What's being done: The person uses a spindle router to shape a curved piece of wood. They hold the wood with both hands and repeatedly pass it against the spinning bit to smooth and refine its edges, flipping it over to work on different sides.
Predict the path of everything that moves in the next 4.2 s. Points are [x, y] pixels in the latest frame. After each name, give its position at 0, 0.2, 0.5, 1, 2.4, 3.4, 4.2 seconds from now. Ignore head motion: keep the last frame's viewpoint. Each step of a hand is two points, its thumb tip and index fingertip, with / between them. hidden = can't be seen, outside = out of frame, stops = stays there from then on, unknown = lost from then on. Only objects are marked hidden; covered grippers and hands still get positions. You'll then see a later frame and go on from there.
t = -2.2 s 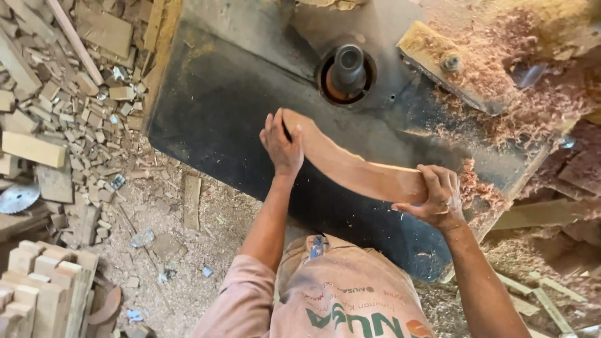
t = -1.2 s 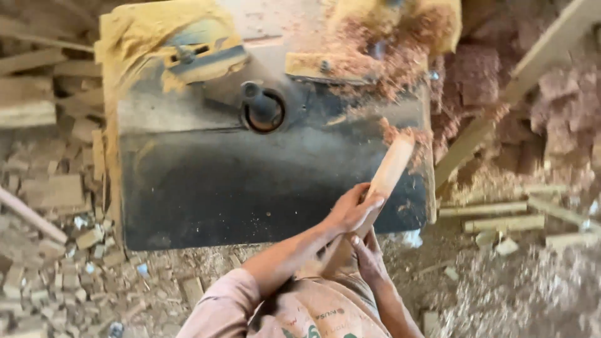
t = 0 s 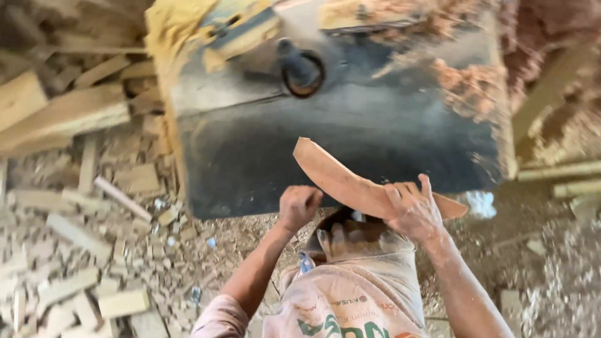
curved wooden piece: [366, 195] [349, 175] [349, 169] [345, 155] [335, 117] [318, 98] [312, 97]
left hand: [321, 198]/[319, 195] [294, 167]/[276, 156] [299, 150]/[272, 140] [358, 164]/[342, 132] [271, 95]/[254, 88] [255, 79]/[243, 74] [249, 79]/[236, 74]
right hand: [392, 218]/[389, 190] [375, 196]/[370, 164] [397, 179]/[400, 140] [394, 164]/[410, 105] [378, 127]/[381, 87] [362, 103]/[366, 67] [354, 102]/[360, 66]

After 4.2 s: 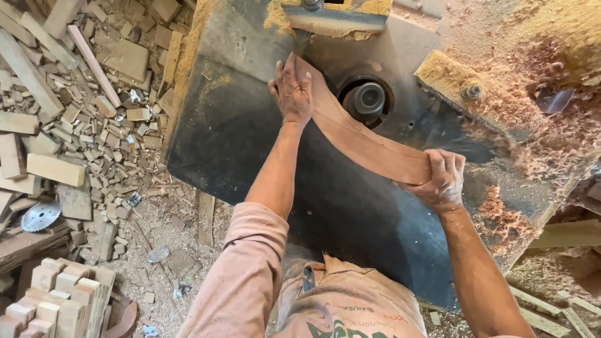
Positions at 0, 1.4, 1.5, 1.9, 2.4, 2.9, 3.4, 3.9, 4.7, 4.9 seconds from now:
curved wooden piece: [359, 144] [353, 139] [353, 138] [351, 137] [346, 199] [361, 233] [395, 276] outside [342, 239] [358, 231]
left hand: [306, 73]/[294, 55] [300, 69]/[288, 51] [300, 68]/[288, 51] [297, 66]/[286, 49] [281, 182]/[248, 163] [290, 270]/[292, 240] [317, 272]/[329, 258] outside [292, 186]/[276, 169] [298, 175]/[292, 162]
right hand: [396, 179]/[427, 153] [391, 175]/[422, 147] [390, 175]/[421, 147] [390, 171]/[419, 145] [398, 234]/[421, 225] [330, 269]/[345, 264] [366, 304]/[377, 307] outside [384, 267]/[402, 241] [398, 257]/[420, 234]

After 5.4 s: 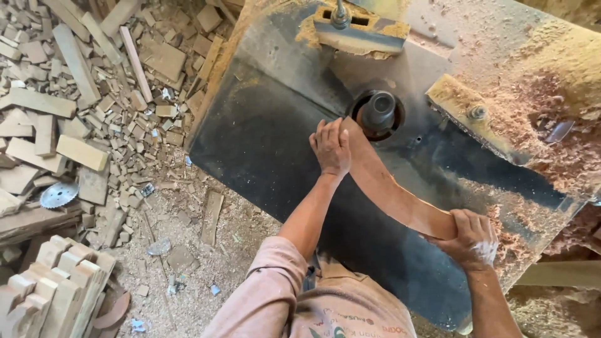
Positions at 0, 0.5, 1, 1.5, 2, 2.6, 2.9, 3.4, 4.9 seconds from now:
curved wooden piece: [391, 197] [390, 187] [388, 180] [385, 175] [384, 169] [381, 165] [380, 163] [379, 161] [373, 153]
left hand: [343, 130]/[341, 119] [345, 120]/[341, 110] [343, 113]/[339, 105] [342, 109]/[337, 100] [340, 105]/[335, 96] [338, 101]/[333, 92] [338, 100]/[333, 91] [337, 98]/[332, 89] [332, 91]/[328, 82]
right hand: [425, 232]/[452, 213] [425, 222]/[452, 203] [421, 215]/[450, 195] [424, 213]/[447, 187] [432, 210]/[447, 183] [431, 205]/[444, 180] [425, 205]/[445, 178] [419, 201]/[444, 176] [420, 193]/[439, 168]

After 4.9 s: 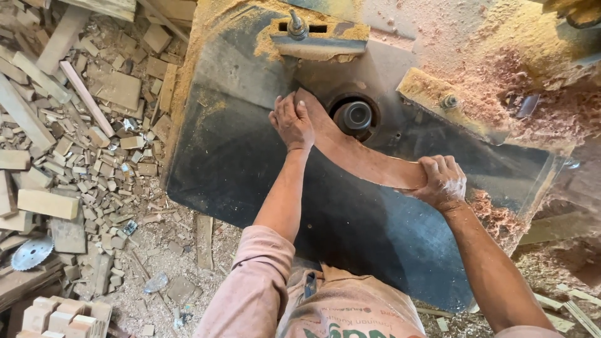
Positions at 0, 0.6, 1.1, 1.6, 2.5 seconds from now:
curved wooden piece: [354, 158] [351, 156] [349, 153] [345, 151] [340, 149]
left hand: [301, 103]/[294, 94] [298, 99]/[291, 92] [296, 96]/[290, 88] [294, 95]/[288, 86] [287, 90]/[281, 81]
right hand: [406, 189]/[421, 162] [399, 186]/[419, 160] [395, 182]/[416, 158] [396, 183]/[413, 155] [389, 179]/[406, 151]

